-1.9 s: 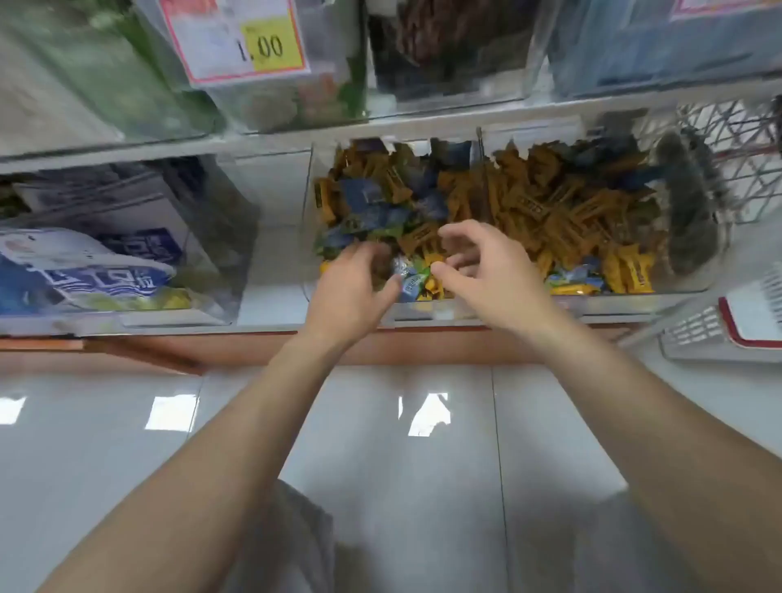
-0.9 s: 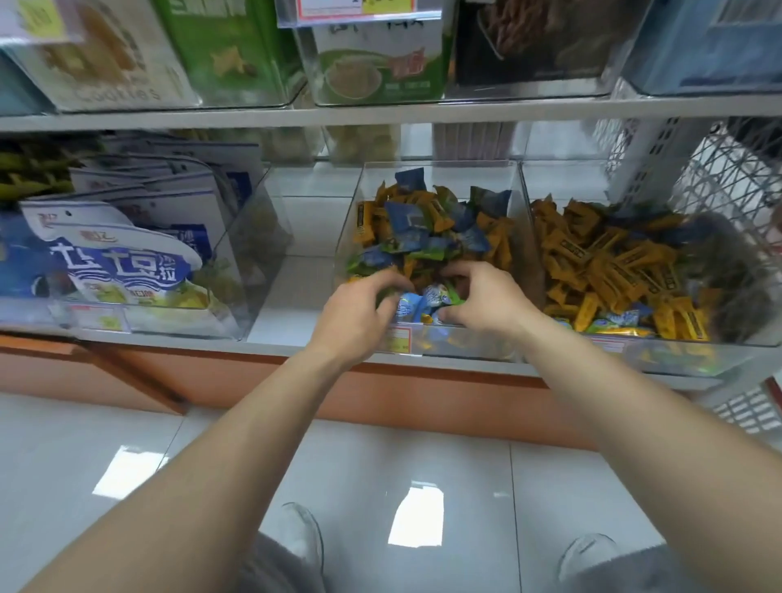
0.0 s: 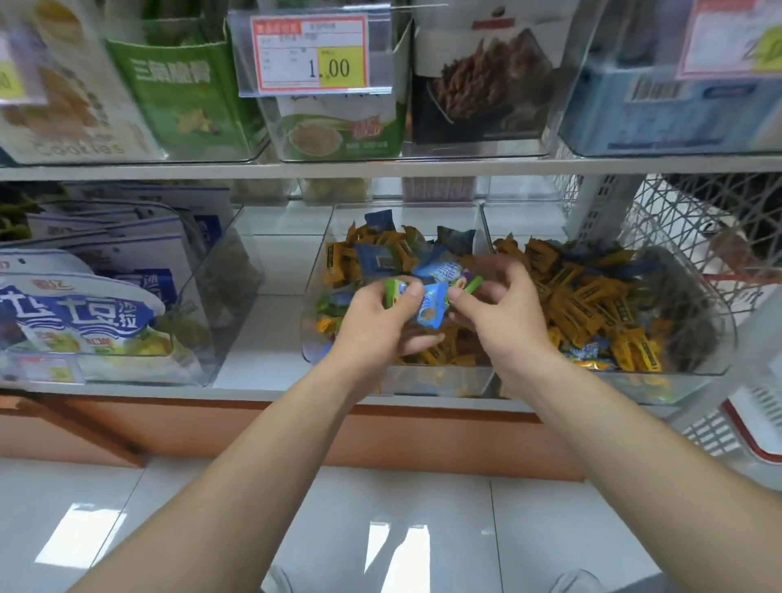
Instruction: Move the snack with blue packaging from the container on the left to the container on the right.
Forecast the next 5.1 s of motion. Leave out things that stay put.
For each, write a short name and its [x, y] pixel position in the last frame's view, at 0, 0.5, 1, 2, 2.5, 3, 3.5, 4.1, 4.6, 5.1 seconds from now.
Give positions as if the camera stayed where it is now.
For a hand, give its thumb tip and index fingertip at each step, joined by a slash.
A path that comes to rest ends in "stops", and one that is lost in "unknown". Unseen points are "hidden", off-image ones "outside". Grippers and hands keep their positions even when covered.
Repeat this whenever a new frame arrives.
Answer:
bunch of blue-green snack packets: [433, 291] [488, 279] [534, 288] [527, 296] hidden hidden hidden hidden hidden hidden
blue-green snack packet: hidden hidden [398, 288] [375, 311] [472, 282] [565, 323] hidden hidden hidden hidden
blue-green snack packet: hidden hidden [438, 285] [416, 318] [563, 285] [614, 306] hidden hidden hidden hidden
blue-green snack packet: hidden [345, 343] [345, 343] [345, 343] [345, 343] [345, 343] [345, 343] [340, 309] [265, 285] [270, 302]
left hand: [419, 284]/[422, 288] [473, 264]/[474, 277] [413, 295]/[402, 270] [388, 321]/[387, 280] [488, 283]/[479, 268] [590, 332]/[573, 293] [314, 336]/[309, 305] [355, 331]/[342, 266] [283, 296]/[267, 278] [284, 313]/[270, 292]
right hand: [450, 290]/[472, 261] [484, 291]/[497, 246] [525, 295]/[537, 261] [403, 334]/[403, 294] [551, 271]/[554, 251] [595, 304]/[588, 286] [361, 335]/[356, 309] [343, 302]/[343, 268] [323, 264]/[322, 257] [315, 322]/[320, 300]

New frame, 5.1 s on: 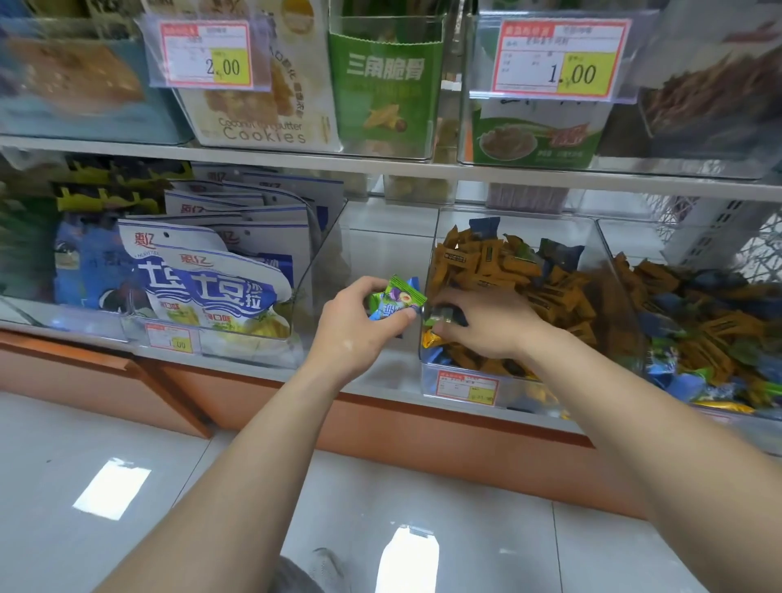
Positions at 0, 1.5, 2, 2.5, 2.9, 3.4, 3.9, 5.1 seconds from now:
blue-green snack packet: [396, 300] [684, 328] hidden hidden hidden hidden hidden hidden
blue-green snack packet: [442, 318] [743, 321] hidden hidden hidden hidden hidden hidden
blue-green snack packet: hidden hidden [537, 327] [551, 315] [562, 316] [518, 304] [416, 287] [416, 305]
left hand: [412, 312]/[396, 289] [721, 344]/[682, 293] [476, 340]/[481, 316] [490, 343]/[496, 319] [503, 339]/[502, 319] [520, 279]/[511, 267] [425, 274]/[409, 251] [424, 284]/[409, 265]
right hand: [429, 323]/[429, 301] [735, 315]/[736, 287] [528, 343]/[517, 309] [558, 305]/[540, 291] [565, 321]/[554, 290] [521, 317]/[533, 295] [514, 258]/[522, 252] [484, 296]/[461, 281]

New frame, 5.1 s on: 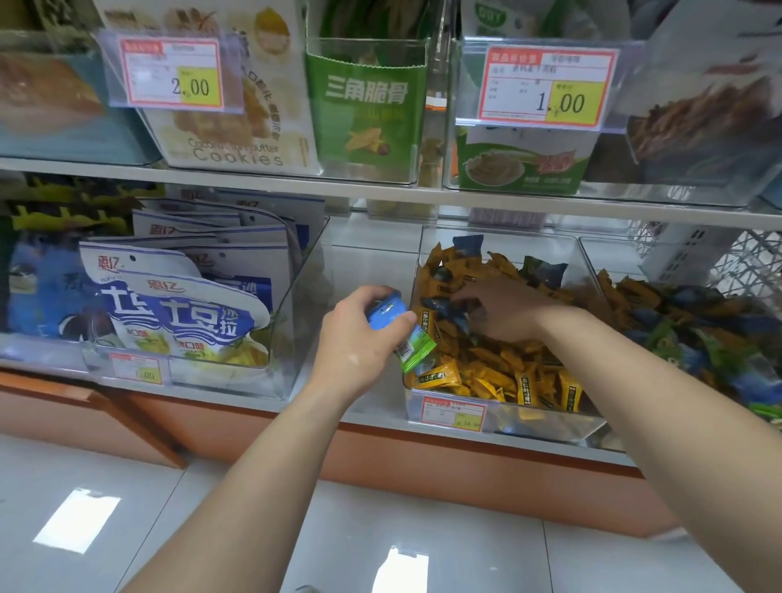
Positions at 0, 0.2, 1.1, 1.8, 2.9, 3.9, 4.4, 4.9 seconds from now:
blue-green snack packet: [401, 330] [402, 330] [432, 323] [669, 312] hidden hidden hidden hidden
blue-green snack packet: [462, 312] [470, 319] [511, 305] [735, 314] hidden hidden hidden hidden
blue-green snack packet: hidden hidden hidden [462, 308] [442, 296] [402, 306] [405, 304] [393, 287]
left hand: [409, 309]/[393, 288] [409, 310]/[393, 290] [441, 303]/[424, 281] [687, 304]/[655, 292] [417, 331]/[410, 320] [398, 292]/[393, 292] [402, 291]/[398, 289] [394, 280]/[396, 261]
right hand: [470, 316]/[446, 301] [468, 330]/[457, 322] [502, 306]/[499, 285] [722, 313]/[718, 295] [444, 298]/[450, 297] [455, 283]/[477, 296] [444, 298]/[446, 291] [460, 304]/[466, 283]

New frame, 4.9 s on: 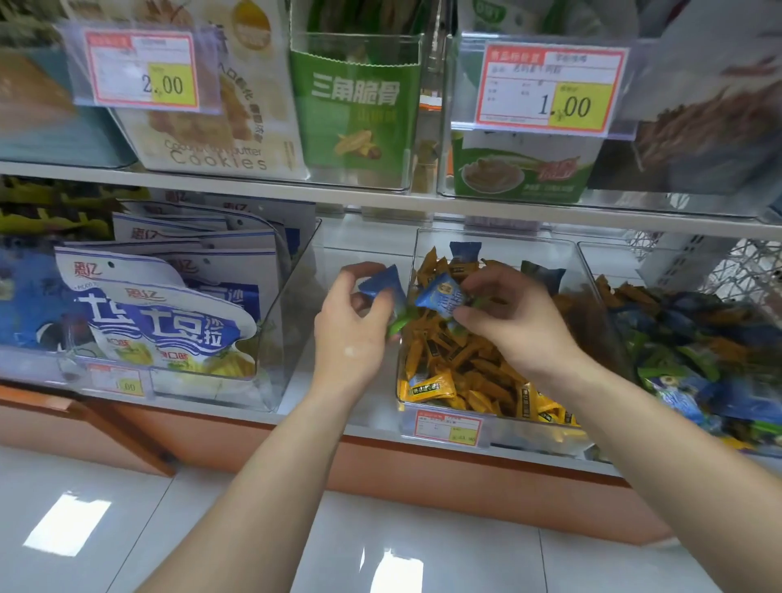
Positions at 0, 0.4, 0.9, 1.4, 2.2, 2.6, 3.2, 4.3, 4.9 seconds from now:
blue-green snack packet: [385, 296] [377, 290] [401, 290] [451, 305] [619, 316] [698, 314] hidden hidden hidden
blue-green snack packet: [440, 296] [396, 300] [414, 304] [462, 322] [645, 340] [708, 324] hidden hidden hidden
blue-green snack packet: [466, 251] [461, 250] [487, 259] [515, 274] [710, 316] [719, 331] hidden hidden hidden
bunch of blue-green snack packets: hidden hidden hidden hidden hidden hidden hidden [419, 387] [460, 340]
left hand: [386, 289]/[388, 270] [404, 299]/[380, 271] [434, 306]/[410, 272] [479, 330]/[460, 290] [659, 345]/[629, 300] [722, 327]/[697, 300] [404, 378]/[388, 337] [418, 395]/[404, 345] [431, 363]/[408, 306]
right hand: [455, 314]/[462, 292] [460, 260]/[451, 246] [489, 259]/[489, 255] [514, 275]/[523, 276] [744, 319]/[745, 301] [751, 339]/[747, 306] [464, 364]/[446, 338] [424, 404]/[401, 382] [464, 338]/[461, 314]

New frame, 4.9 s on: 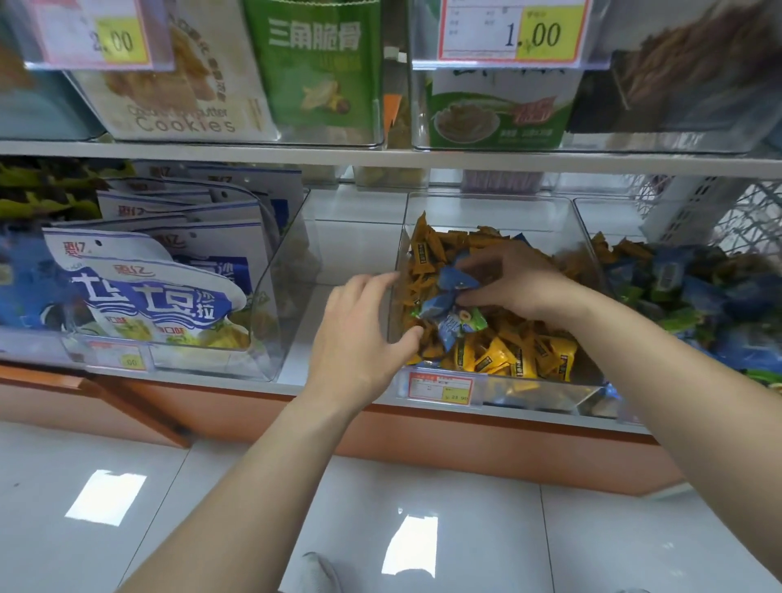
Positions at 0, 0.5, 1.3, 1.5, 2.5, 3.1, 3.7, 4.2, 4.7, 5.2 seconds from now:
bunch of blue-green snack packets: [450, 303] [502, 286] [766, 264] [703, 285] hidden hidden hidden hidden hidden hidden
blue-green snack packet: hidden hidden hidden hidden [458, 268] [455, 296] [464, 268] [482, 312] [471, 313] [459, 304]
blue-green snack packet: hidden hidden hidden hidden hidden hidden hidden [525, 275] [499, 270] [504, 259]
left hand: [420, 326]/[395, 271] [524, 314]/[501, 282] [596, 288]/[595, 277] [578, 358]/[577, 313] [473, 278]/[468, 262] [468, 300]/[462, 283] [466, 272]/[464, 250] [485, 306]/[491, 294] [475, 310]/[485, 298] [468, 304]/[470, 288]
right hand: [454, 301]/[450, 276] [520, 282]/[513, 276] [746, 272]/[761, 241] [691, 301]/[717, 269] [492, 323]/[499, 307] [494, 262]/[496, 247] [493, 299]/[481, 289] [513, 252]/[507, 222] [496, 278]/[510, 275] [501, 286]/[487, 260]

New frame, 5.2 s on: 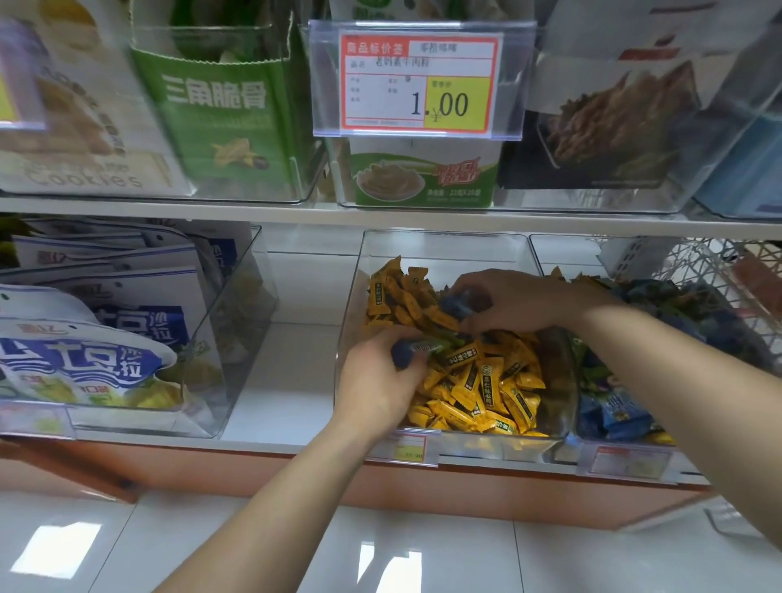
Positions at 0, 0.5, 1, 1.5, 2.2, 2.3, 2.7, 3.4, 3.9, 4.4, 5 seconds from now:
blue-green snack packet: [413, 350] [400, 334] [429, 322] [414, 336] [398, 335] [398, 335] [403, 333] [679, 301] hidden hidden hidden
blue-green snack packet: [457, 303] [455, 311] [474, 310] [468, 301] [464, 298] [467, 296] [486, 284] [733, 311] hidden hidden hidden
blue-green snack packet: hidden hidden hidden hidden hidden hidden hidden hidden [514, 311] [502, 309] [567, 299]
left hand: [422, 350]/[424, 333] [416, 335]/[406, 311] [440, 314]/[437, 284] [446, 325]/[434, 314] [420, 328]/[415, 311] [419, 329]/[413, 312] [428, 330]/[420, 318] [701, 318]/[667, 273] [515, 328]/[500, 305] [497, 297]/[489, 296] [550, 301]/[554, 280]
right hand: [458, 328]/[444, 300] [437, 338]/[448, 330] [454, 322]/[450, 311] [439, 370]/[430, 333] [453, 324]/[458, 313] [456, 322]/[459, 300] [475, 301]/[472, 273] [722, 328]/[735, 319] [601, 322]/[605, 296] [546, 358]/[555, 298] [564, 312]/[557, 297]

